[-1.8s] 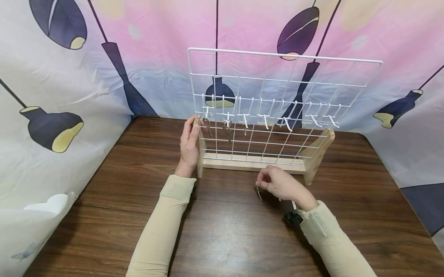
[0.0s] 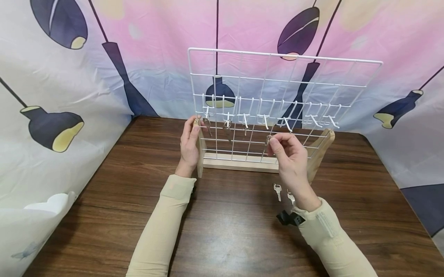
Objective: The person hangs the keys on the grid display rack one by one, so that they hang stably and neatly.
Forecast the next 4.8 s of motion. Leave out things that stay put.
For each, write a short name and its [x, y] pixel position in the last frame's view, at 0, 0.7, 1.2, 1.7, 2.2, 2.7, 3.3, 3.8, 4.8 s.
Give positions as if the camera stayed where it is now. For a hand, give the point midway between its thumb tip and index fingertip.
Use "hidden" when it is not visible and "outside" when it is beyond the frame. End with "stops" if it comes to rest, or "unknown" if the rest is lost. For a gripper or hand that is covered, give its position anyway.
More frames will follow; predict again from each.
silver key: [268, 145] [266, 141] [266, 138] [263, 134] stops
right hand: [266, 140] [265, 134] [265, 131] [267, 133] [269, 140] [270, 148] [267, 165] [270, 183] [272, 187]

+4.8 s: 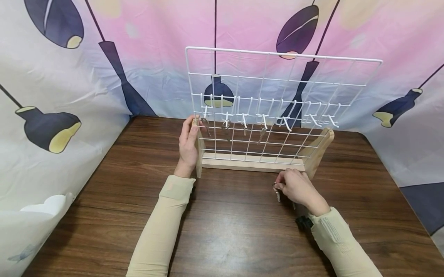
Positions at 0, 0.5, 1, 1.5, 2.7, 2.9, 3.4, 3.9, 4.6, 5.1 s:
silver key: [277, 192] [277, 191] [275, 188] [272, 179] [282, 155] [286, 151] [288, 143] [289, 140] [282, 131] [282, 131]
right hand: [271, 187] [271, 184] [270, 180] [269, 173] [283, 147] [286, 142] [289, 133] [289, 130] [303, 133] [308, 139]

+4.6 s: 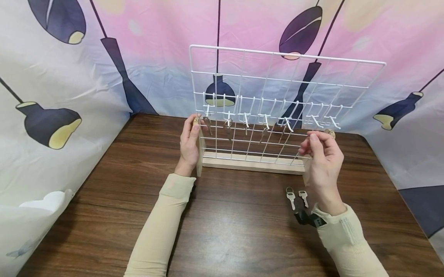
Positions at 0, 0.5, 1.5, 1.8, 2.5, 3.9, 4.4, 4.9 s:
silver key: [291, 198] [291, 198] [291, 200] [290, 200] [289, 200] [286, 196] [285, 180] [300, 157]
right hand: [305, 134] [310, 140] [283, 187] [283, 190] [283, 190] [282, 188] [285, 173] [301, 152]

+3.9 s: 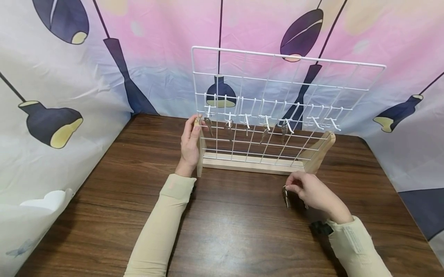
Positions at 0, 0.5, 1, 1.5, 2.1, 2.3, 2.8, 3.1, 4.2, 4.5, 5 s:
silver key: [286, 197] [285, 181] [300, 159] [310, 145] [313, 142] [314, 141] [311, 139] [309, 136] stops
right hand: [282, 189] [285, 175] [302, 153] [315, 139] [319, 135] [320, 135] [317, 134] [313, 140] [294, 193] [295, 196] [298, 197]

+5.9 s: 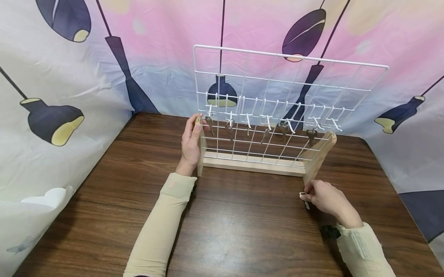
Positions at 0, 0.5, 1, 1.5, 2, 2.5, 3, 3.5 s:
silver square-headed key: [305, 200] [305, 201] [306, 201] [303, 198] [300, 194] [300, 178] [317, 163] [330, 155]
right hand: [298, 196] [299, 196] [299, 195] [297, 194] [296, 187] [303, 173] [324, 159] [335, 144]

